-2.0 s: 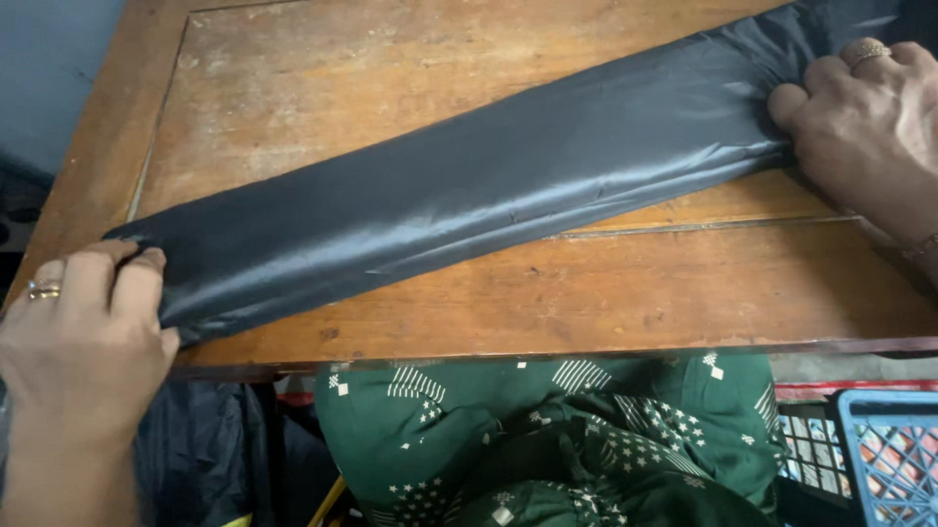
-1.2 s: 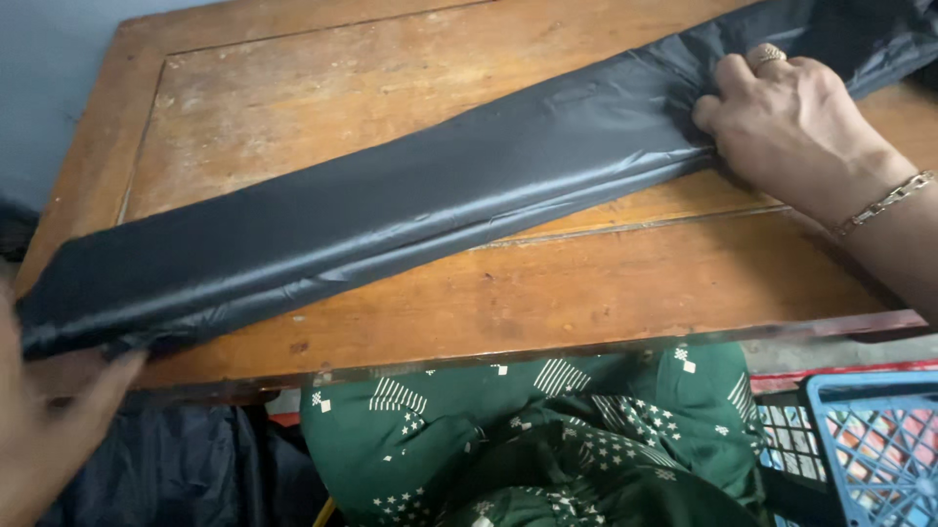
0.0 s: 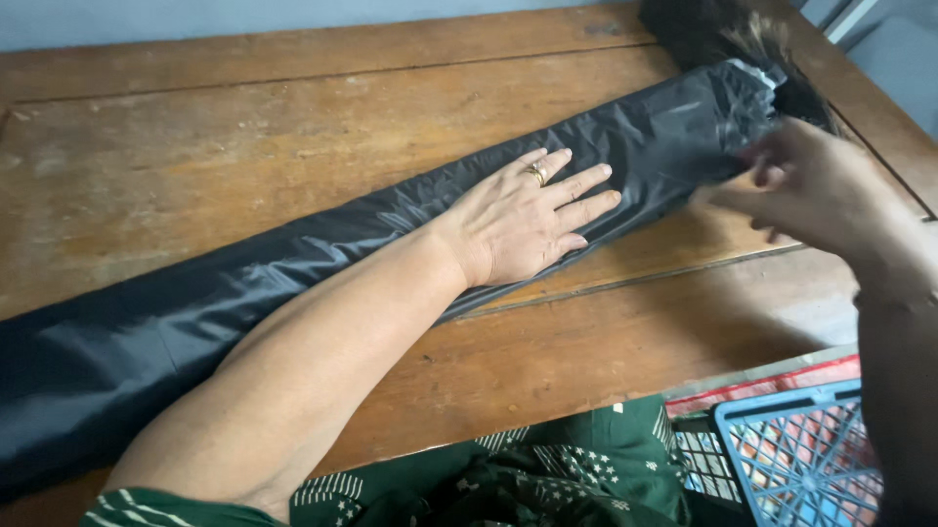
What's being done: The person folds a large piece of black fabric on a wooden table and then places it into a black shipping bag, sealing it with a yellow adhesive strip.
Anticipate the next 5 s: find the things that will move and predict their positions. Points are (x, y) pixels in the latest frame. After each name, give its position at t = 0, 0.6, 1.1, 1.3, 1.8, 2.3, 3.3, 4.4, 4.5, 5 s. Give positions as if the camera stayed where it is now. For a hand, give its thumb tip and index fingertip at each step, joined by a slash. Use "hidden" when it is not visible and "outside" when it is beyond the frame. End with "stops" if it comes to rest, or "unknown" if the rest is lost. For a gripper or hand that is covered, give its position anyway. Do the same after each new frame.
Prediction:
black fabric with reflective stripe: (344, 246) (329, 252) (325, 248) (319, 256) (350, 296) (193, 301) (437, 305) (396, 288) (400, 284) (372, 270)
left hand: (586, 250)/(620, 204) (589, 254)/(624, 210) (601, 251)/(614, 212) (597, 254)/(574, 181) (448, 96)/(469, 117) (444, 168)/(445, 180) (570, 278)/(498, 220) (564, 315)/(585, 313) (571, 316)/(578, 319) (594, 300)/(598, 308)
right hand: (699, 204)/(728, 179) (659, 166)/(671, 159) (626, 203)/(641, 172) (628, 210)/(645, 143) (579, 274)/(518, 205) (590, 307)/(539, 148) (816, 257)/(823, 242) (691, 422)/(680, 351) (698, 406)/(680, 345) (714, 322)/(714, 296)

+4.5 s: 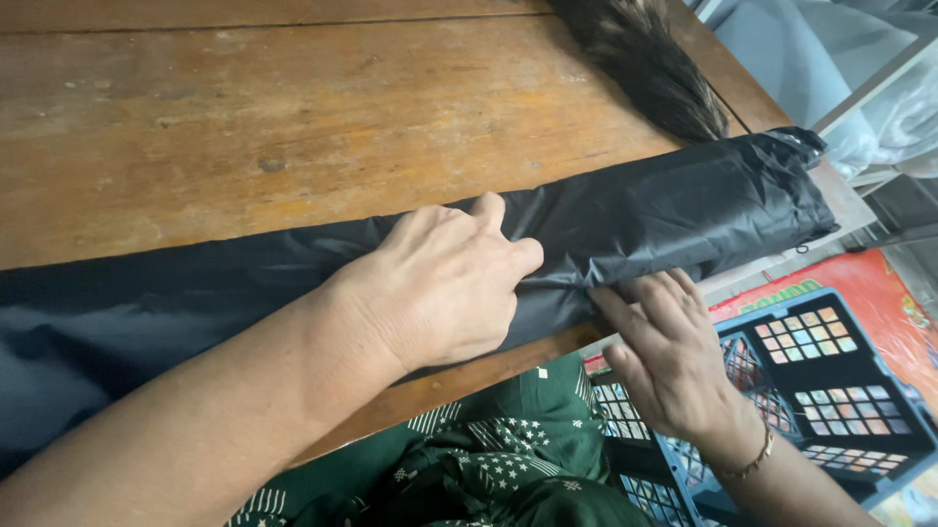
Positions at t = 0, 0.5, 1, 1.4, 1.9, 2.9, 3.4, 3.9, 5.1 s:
black fabric with reflective stripe: (300, 268) (264, 254) (292, 250) (302, 251) (320, 259) (340, 254) (325, 257) stops
left hand: (491, 285)/(499, 288) (513, 266)/(518, 274) (515, 287)/(501, 290) (515, 292)/(500, 287) (517, 330)/(590, 282) (518, 324)/(587, 290) (516, 319)/(589, 259) (562, 310)/(600, 276) (558, 323)/(590, 273)
right hand: (616, 358)/(595, 304) (624, 279)/(622, 255) (643, 228)/(641, 219) (625, 220)/(622, 198) (741, 194)/(760, 190) (745, 241)/(812, 191) (712, 274)/(703, 251) (703, 283)/(682, 251) (762, 210)/(770, 203)

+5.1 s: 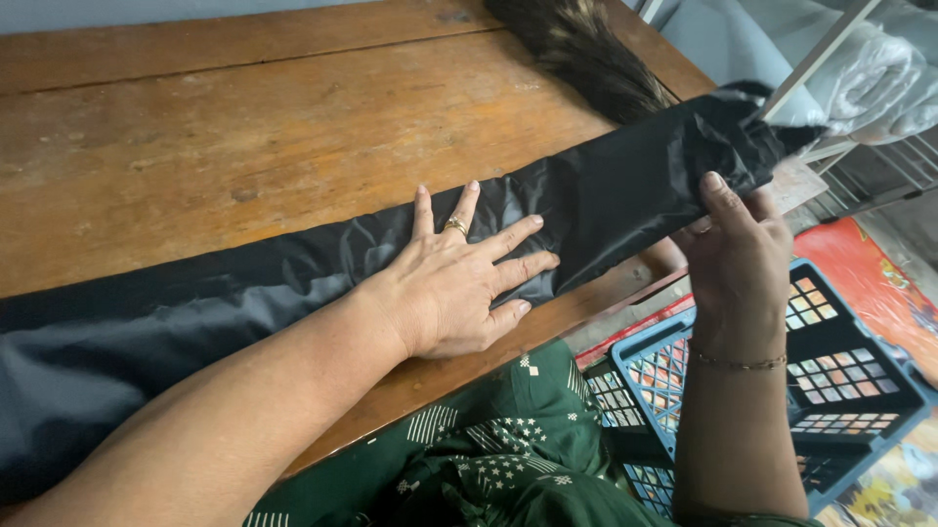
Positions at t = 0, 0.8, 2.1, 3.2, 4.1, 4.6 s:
black fabric with reflective stripe: (300, 278) (296, 283) (264, 358) (244, 378) (262, 374) (238, 396)
left hand: (531, 312)/(558, 262) (528, 316)/(557, 270) (439, 192)/(364, 186) (371, 209)/(379, 242) (369, 213)/(349, 209) (219, 279)/(226, 239)
right hand: (707, 186)/(715, 180) (616, 215)/(646, 236) (501, 305)/(409, 244) (360, 376)/(362, 402) (441, 421)/(375, 361) (462, 406)/(377, 360)

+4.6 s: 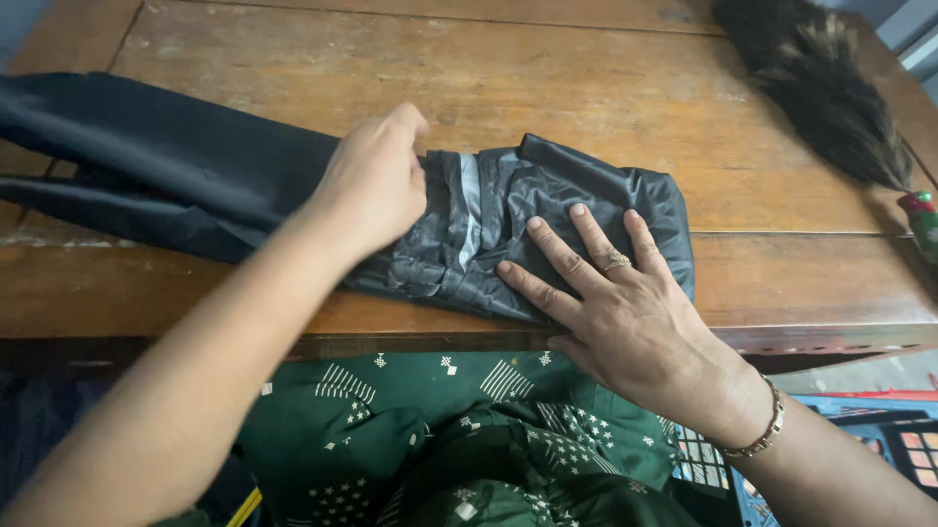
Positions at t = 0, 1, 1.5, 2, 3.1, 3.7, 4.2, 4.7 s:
black fabric with reflective stripe: (396, 261) (363, 201) (360, 200) (348, 184) (373, 180) (369, 187) stops
left hand: (415, 169)/(429, 142) (515, 279)/(495, 237) (492, 268)/(489, 232) (427, 252)/(445, 204) (226, 119)/(257, 153) (231, 146)/(131, 126) (236, 154)/(150, 184) (214, 151)/(160, 138)
right hand: (555, 353)/(506, 275) (559, 240)/(525, 156) (517, 229)/(484, 167) (488, 304)/(457, 197) (495, 304)/(441, 208) (497, 306)/(443, 221) stops

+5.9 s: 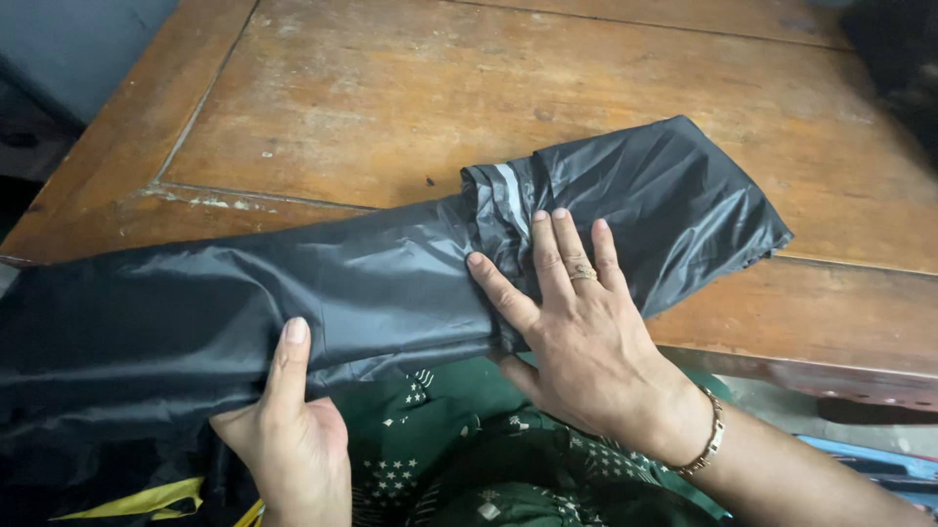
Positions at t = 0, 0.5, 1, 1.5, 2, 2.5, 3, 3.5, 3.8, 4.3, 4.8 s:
black fabric with reflective stripe: (396, 293) (412, 289) (512, 208) (388, 296) (580, 209) (586, 261) (568, 280) (667, 299) (659, 288) (634, 276) (615, 275)
left hand: (299, 334)/(225, 313) (292, 350)/(231, 351) (465, 344)/(377, 260) (300, 383)/(316, 400) (545, 290)/(569, 186) (602, 255)/(582, 241) (655, 240)/(653, 177) (693, 196)/(611, 170) (672, 174)/(572, 157) (667, 153)/(563, 135) (646, 145)/(555, 132)
right hand: (491, 364)/(472, 264) (532, 338)/(472, 272) (520, 343)/(503, 287) (444, 419)/(418, 285) (465, 348)/(467, 337) (471, 394)/(470, 357) (559, 437)/(564, 409) (772, 482)/(766, 383) (861, 379)/(825, 236) (701, 273)/(698, 295) (711, 295)/(719, 329)

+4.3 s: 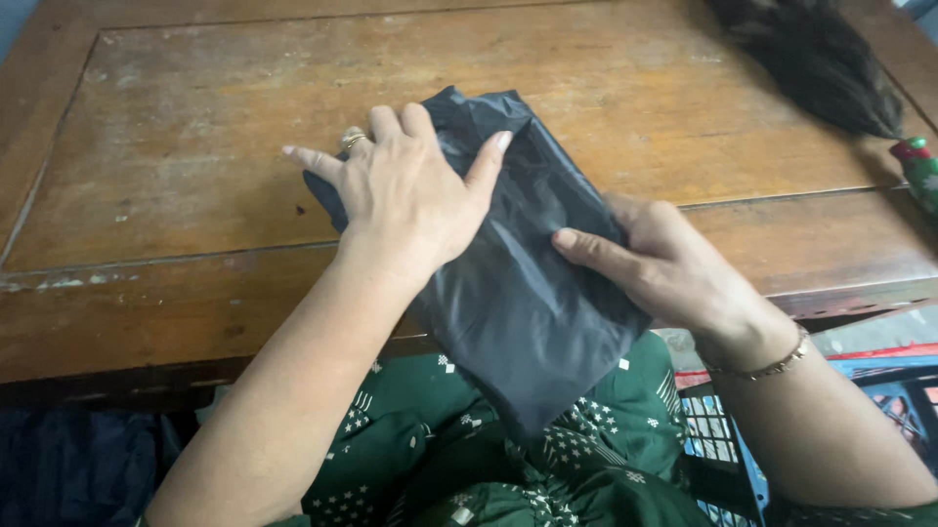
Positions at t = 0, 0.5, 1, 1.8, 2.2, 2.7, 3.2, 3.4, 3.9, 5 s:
black fabric with reflective stripe: (506, 263) (494, 265) (495, 222) (503, 229) (486, 228) (500, 234) (470, 223) (470, 222) (448, 221) (438, 235)
left hand: (504, 138)/(414, 138) (491, 133)/(412, 136) (498, 93)/(422, 80) (506, 99)/(445, 79) (508, 94)/(445, 84) (515, 111)/(448, 89) (360, 90)/(337, 153) (476, 309)/(419, 317) (473, 350)/(430, 333) (368, 198)/(325, 202)
right hand: (558, 248)/(567, 269) (576, 266)/(597, 295) (565, 231)/(589, 265) (599, 212)/(641, 130) (551, 225)/(560, 244) (566, 218)/(544, 113) (507, 252)/(469, 168) (501, 254)/(468, 156) (452, 215)/(394, 156) (426, 258)/(383, 162)

